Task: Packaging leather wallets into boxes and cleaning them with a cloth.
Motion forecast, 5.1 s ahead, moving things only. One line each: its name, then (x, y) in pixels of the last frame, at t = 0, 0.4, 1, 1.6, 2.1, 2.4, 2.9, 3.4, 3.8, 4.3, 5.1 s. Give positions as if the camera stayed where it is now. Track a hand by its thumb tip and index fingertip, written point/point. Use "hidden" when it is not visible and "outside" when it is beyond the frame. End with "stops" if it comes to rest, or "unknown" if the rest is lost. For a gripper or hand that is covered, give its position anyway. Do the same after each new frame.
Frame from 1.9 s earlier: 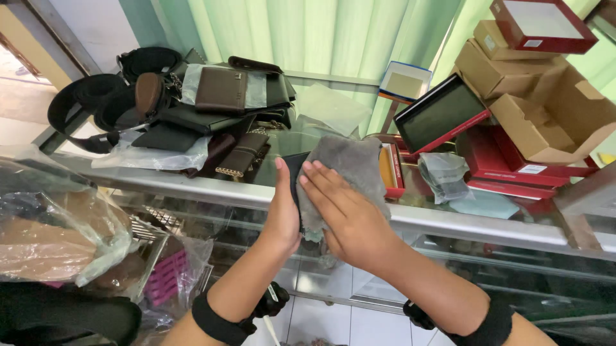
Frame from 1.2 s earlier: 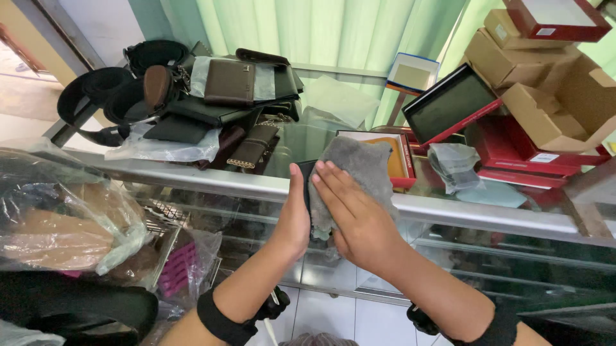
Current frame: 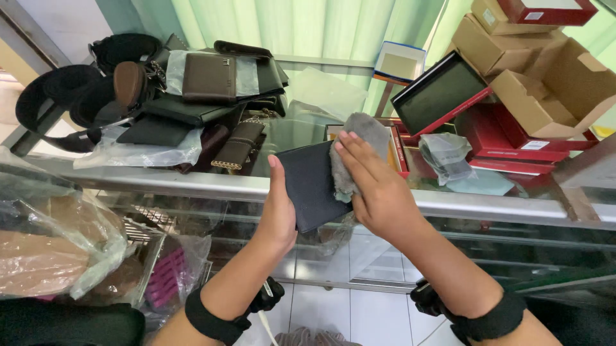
black leather wallet: (316, 185) (295, 150) (314, 171) (319, 172) (305, 146) (307, 152) (313, 141) (321, 155) (324, 155) (346, 183) (331, 167)
grey cleaning cloth: (360, 154) (342, 162) (355, 143) (360, 141) (351, 169) (366, 160) (356, 175) (385, 158) (375, 176) (391, 176) (364, 184)
left hand: (271, 159)/(313, 156) (279, 150)/(319, 153) (272, 145)/(310, 143) (276, 146)/(310, 144) (262, 137)/(307, 135) (252, 136)/(296, 130) (265, 143)/(312, 142) (282, 144)/(306, 138) (295, 144)/(306, 144) (319, 145)/(336, 161) (308, 141)/(332, 149)
right hand: (362, 191)/(336, 145) (332, 203)/(303, 157) (357, 179)/(333, 132) (365, 178)/(339, 132) (346, 218)/(313, 175) (377, 198)/(349, 156) (346, 225)/(316, 184) (401, 195)/(374, 147) (388, 215)/(366, 176) (399, 173)/(378, 123) (384, 222)/(356, 180)

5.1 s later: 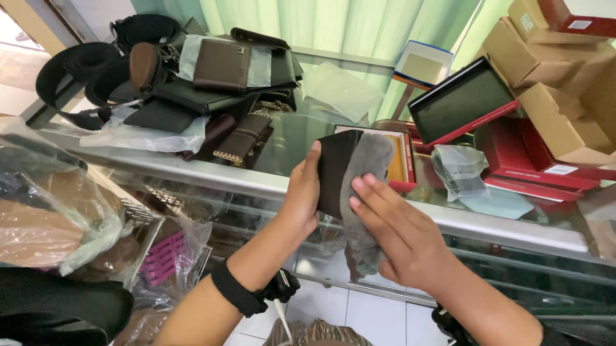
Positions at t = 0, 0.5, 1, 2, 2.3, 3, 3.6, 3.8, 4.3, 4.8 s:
black leather wallet: (337, 173) (325, 171) (332, 184) (335, 157) (327, 140) (328, 157) (326, 166) (317, 150) (333, 181) (324, 171)
grey cleaning cloth: (367, 197) (353, 182) (367, 169) (372, 142) (367, 176) (368, 189) (363, 180) (350, 196) (365, 169) (360, 190)
left hand: (316, 144)/(341, 154) (309, 143)/(337, 150) (317, 147)/(342, 156) (311, 125)/(338, 132) (302, 115)/(330, 122) (304, 129)/(333, 139) (303, 135)/(331, 146) (290, 123)/(318, 134) (312, 145)/(336, 156) (301, 141)/(326, 148)
right hand: (384, 238)/(358, 192) (380, 230)/(344, 185) (386, 214)/(354, 166) (399, 188)/(365, 128) (391, 219)/(358, 168) (395, 227)/(360, 180) (388, 219)/(357, 168) (380, 228)/(345, 182) (391, 204)/(362, 154) (384, 221)/(351, 176)

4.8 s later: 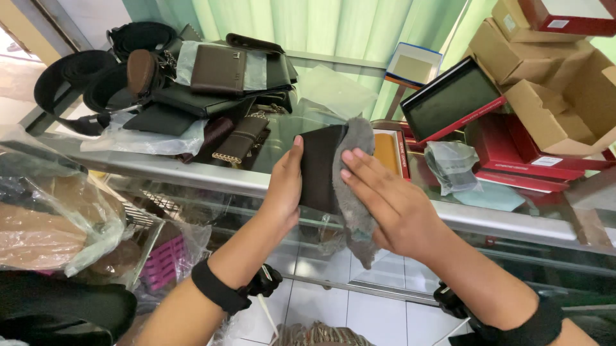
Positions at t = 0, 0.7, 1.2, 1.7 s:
grey cleaning cloth: (356, 185) (357, 183) (357, 179) (361, 161)
right hand: (381, 215)/(347, 171) (377, 221)/(343, 180) (379, 214)/(349, 170) (385, 197)/(354, 151)

